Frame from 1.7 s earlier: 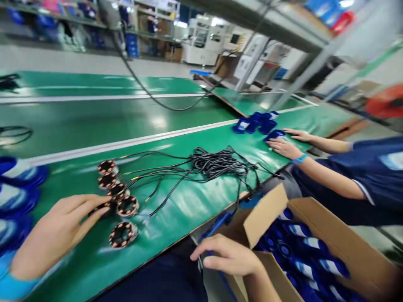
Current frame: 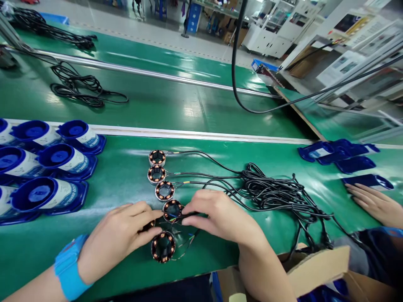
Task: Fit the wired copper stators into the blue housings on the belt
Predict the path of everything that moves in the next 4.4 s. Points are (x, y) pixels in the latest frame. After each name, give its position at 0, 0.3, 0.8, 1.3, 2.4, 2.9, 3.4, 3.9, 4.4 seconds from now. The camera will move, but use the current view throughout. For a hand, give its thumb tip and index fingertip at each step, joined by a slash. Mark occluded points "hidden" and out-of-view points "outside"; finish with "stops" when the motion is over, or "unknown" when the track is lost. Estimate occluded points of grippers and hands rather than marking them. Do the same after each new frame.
wired copper stator: (163, 246) (163, 246) (163, 246) (163, 246) (163, 246) (163, 246) (163, 246) (163, 246) (162, 223)
bundle of black power cords: (276, 193) (276, 193) (276, 193) (276, 193) (276, 193) (276, 193) (268, 189) (264, 186) (312, 186)
left hand: (159, 226)/(164, 213) (173, 198)/(175, 192) (163, 189)/(168, 183) (160, 181)/(166, 176) (156, 161)/(168, 162) (147, 155)/(149, 149) (168, 206)/(162, 192) (137, 221)/(122, 174) (168, 226)/(176, 186)
right hand: (186, 215)/(184, 211) (186, 175)/(182, 184) (187, 167)/(183, 168) (173, 166)/(172, 171) (169, 145)/(170, 150) (262, 198)/(271, 158) (264, 207)/(274, 171) (274, 199)/(263, 171) (320, 202)/(314, 182)

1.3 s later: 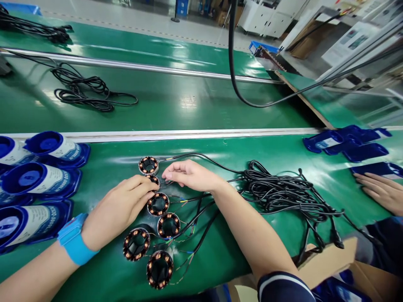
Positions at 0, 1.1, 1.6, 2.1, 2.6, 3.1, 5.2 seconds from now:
wired copper stator: (160, 268) (160, 268) (160, 268) (160, 268) (160, 268) (159, 240) hidden
bundle of black power cords: (282, 193) (282, 193) (282, 193) (273, 189) (268, 186) (322, 186) (379, 234)
left hand: (152, 196)/(159, 189) (147, 172)/(161, 171) (132, 170)/(135, 161) (163, 223)/(156, 205) (124, 255)/(101, 199) (166, 241)/(170, 200) (245, 238)/(256, 214)
right hand: (165, 177)/(166, 181) (161, 152)/(163, 157) (268, 204)/(277, 158) (269, 209)/(279, 169) (279, 199)/(266, 170) (332, 204)/(325, 181) (217, 266)/(218, 266)

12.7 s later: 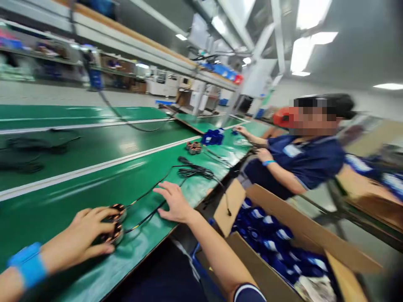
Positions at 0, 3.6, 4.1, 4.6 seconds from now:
pair of stators with black cords: hidden (63, 145) (69, 134) (109, 174)
right hand: (157, 210)/(152, 190) (157, 164)/(154, 155) unknown

